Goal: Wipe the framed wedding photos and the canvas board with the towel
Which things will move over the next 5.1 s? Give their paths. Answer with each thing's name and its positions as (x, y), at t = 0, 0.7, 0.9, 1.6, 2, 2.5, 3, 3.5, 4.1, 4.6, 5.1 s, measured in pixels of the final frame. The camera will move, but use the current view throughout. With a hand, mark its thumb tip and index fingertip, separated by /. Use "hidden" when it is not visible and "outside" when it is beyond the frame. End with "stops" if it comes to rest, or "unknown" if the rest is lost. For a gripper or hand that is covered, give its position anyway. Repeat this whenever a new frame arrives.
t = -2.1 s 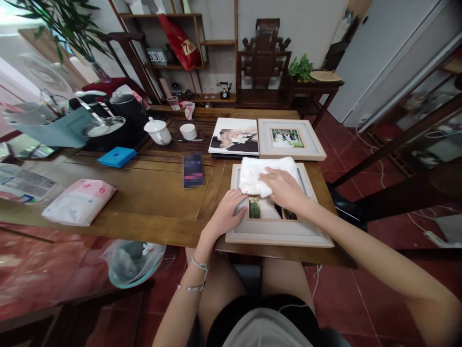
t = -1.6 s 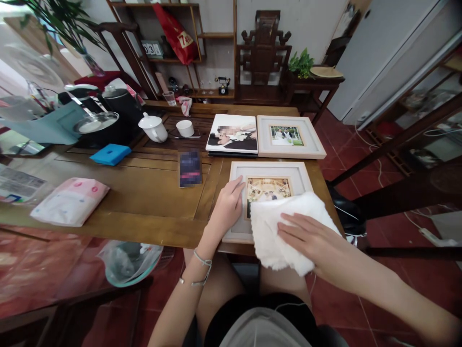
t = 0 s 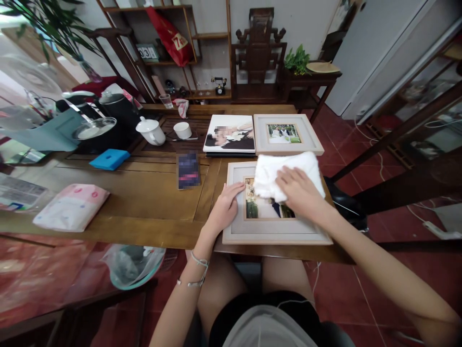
white towel: (288, 176) (285, 167) (274, 179) (270, 225) (294, 192) (292, 209) (280, 168) (274, 172) (266, 219) (296, 180) (265, 217)
left hand: (233, 199)/(248, 188) (233, 198)/(249, 190) (234, 199)/(247, 191) (235, 197)/(248, 188) (234, 199)/(248, 189) (234, 199)/(248, 188) (233, 200)/(248, 189) (234, 199)/(249, 190) (236, 197)/(248, 186) (236, 196)/(248, 187) (229, 193)/(228, 186)
right hand: (290, 196)/(276, 184) (294, 182)/(282, 171) (280, 198)/(268, 188) (288, 243)/(267, 237) (313, 206)/(290, 200) (313, 229)/(291, 218) (280, 181)/(268, 172) (282, 188)/(259, 177) (270, 243)/(249, 224) (316, 195)/(288, 185) (287, 241)/(254, 231)

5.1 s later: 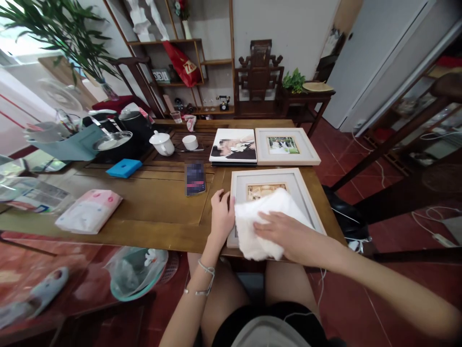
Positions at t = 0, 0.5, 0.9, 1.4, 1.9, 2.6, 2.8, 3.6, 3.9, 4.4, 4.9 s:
white towel: (267, 223) (294, 176) (285, 232) (288, 222) (290, 228) stops
framed wedding photo with golden arch scene: (272, 207) (273, 208) (270, 210) (190, 189) (275, 126) (287, 139) stops
white canvas board with bride and groom portrait: (234, 145) (234, 145) (234, 145) (234, 145) (234, 145) (234, 145) (234, 145) (234, 145) (232, 142) (215, 136) (234, 213)
left hand: (233, 199)/(232, 193) (238, 199)/(236, 190) (240, 199)/(235, 198) (148, 201)/(138, 197) (251, 118)/(244, 123) (263, 137)/(256, 138) (262, 137)/(255, 138) unknown
right hand: (288, 243)/(257, 234) (301, 196)/(278, 182) (314, 249)/(294, 242) (309, 244)/(297, 217) (312, 143)/(309, 141) (315, 148)/(316, 150) (314, 150)/(314, 152) (307, 209)/(299, 184) (313, 241)/(304, 204) (306, 231)/(299, 194) (289, 186)/(287, 183)

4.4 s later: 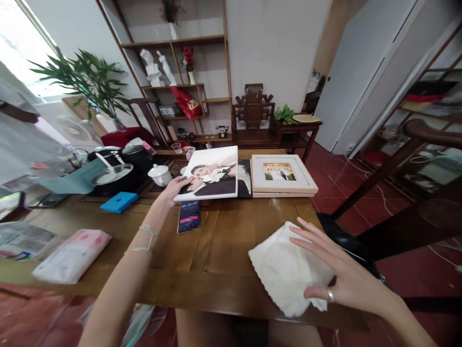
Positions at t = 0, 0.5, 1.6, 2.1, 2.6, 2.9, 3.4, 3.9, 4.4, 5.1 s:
white towel: (290, 268) (290, 268) (347, 215) (295, 215) (293, 216) (293, 218) (293, 219) (290, 228) (287, 238) (284, 233)
white canvas board with bride and groom portrait: (210, 173) (226, 263) (243, 251) (262, 250) stops
left hand: (198, 178)/(193, 179) (189, 224)/(199, 218) (206, 244)/(209, 231) (229, 240)/(229, 229) (231, 241)/(229, 231) (233, 243)/(228, 243) (234, 249)/(227, 236) (235, 256)/(232, 233) stops
right hand: (305, 285)/(294, 240) (283, 229)/(282, 225) (352, 226)/(350, 219) (306, 218)/(301, 214) (303, 217)/(296, 215) stops

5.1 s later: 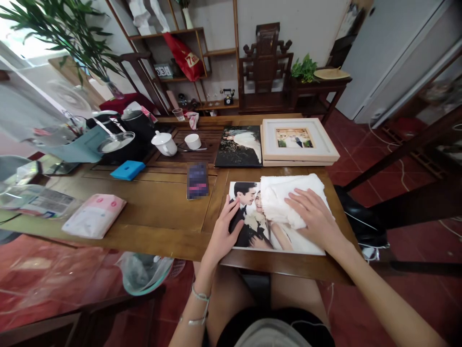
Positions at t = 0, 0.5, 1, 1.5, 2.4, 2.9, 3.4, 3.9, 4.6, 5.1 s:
white towel: (295, 201) (300, 194) (297, 197) (283, 240) (299, 186) (291, 219) (286, 236) (294, 203) (283, 191) (269, 239)
right hand: (301, 221)/(284, 203) (308, 217)/(293, 199) (304, 219)/(284, 197) (303, 264)/(273, 240) (301, 207)/(286, 189) (309, 243)/(279, 221) (286, 264)/(264, 237) (281, 229)/(267, 204) (270, 208)/(260, 189) (264, 266)/(244, 242)

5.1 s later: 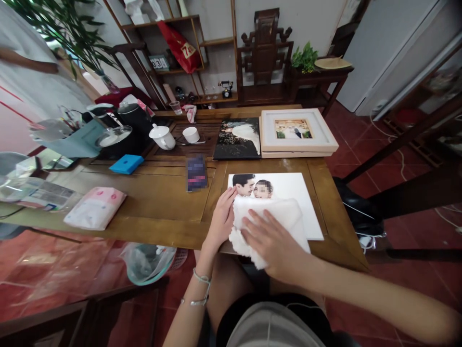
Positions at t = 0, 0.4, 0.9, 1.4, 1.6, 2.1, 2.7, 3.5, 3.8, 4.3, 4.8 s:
white towel: (267, 227) (259, 176) (296, 179) (280, 202) (292, 180) (290, 191) (287, 216) (288, 205) (298, 175) (303, 197) (284, 229)
right hand: (262, 253)/(242, 230) (253, 191)/(241, 178) (291, 196)/(273, 179) (282, 226)/(260, 206) (279, 198)/(267, 181) (288, 212)/(268, 194) (290, 243)/(263, 223) (291, 230)/(265, 212) (287, 192)/(274, 177) (305, 215)/(280, 199) (286, 255)/(258, 232)

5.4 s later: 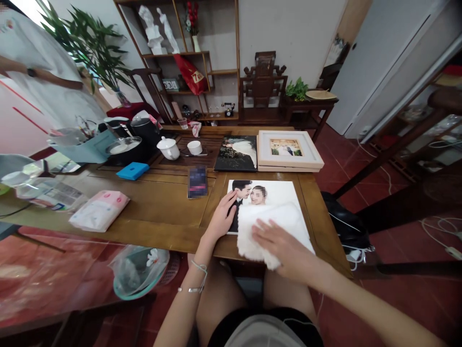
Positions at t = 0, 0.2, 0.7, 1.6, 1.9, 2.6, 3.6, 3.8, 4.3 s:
white towel: (273, 232) (270, 226) (273, 223) (263, 212) (282, 185) (275, 187) (284, 178) (285, 202) (267, 191)
right hand: (278, 256)/(252, 233) (279, 243)/(256, 225) (279, 247)/(256, 222) (281, 229)/(256, 217) (283, 202)/(269, 186) (279, 202)/(268, 192) (290, 195)/(276, 181) (298, 224)/(274, 205) (280, 208)/(259, 196)

